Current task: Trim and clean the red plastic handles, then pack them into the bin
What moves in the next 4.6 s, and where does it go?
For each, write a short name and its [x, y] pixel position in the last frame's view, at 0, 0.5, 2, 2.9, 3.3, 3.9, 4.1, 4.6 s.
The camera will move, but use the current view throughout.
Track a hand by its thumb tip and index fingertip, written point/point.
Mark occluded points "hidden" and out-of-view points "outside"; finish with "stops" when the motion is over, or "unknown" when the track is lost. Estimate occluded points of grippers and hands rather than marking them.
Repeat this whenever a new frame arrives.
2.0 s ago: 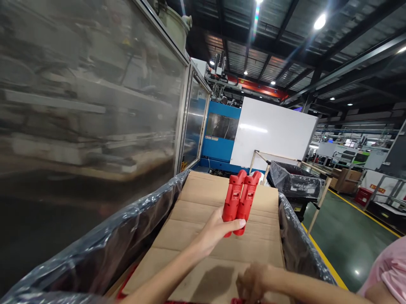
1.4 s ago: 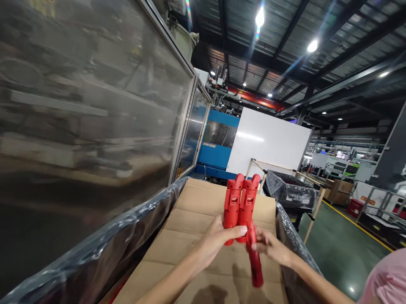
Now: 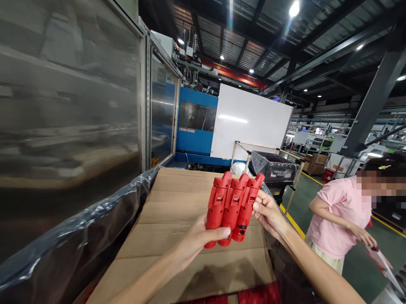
single red plastic handle: [248, 208] [247, 210] [240, 209] [244, 211] [242, 210] [239, 213] stops
left hand: [232, 231]/[231, 221] [230, 233]/[232, 218] [228, 225]/[225, 216] [230, 233]/[230, 217] [230, 229]/[229, 218] [227, 227]/[220, 223] stops
right hand: [252, 205]/[245, 192] [250, 206]/[245, 193] [245, 207]/[241, 196] [248, 208]/[243, 196] [246, 207]/[241, 197] [243, 208]/[240, 201] stops

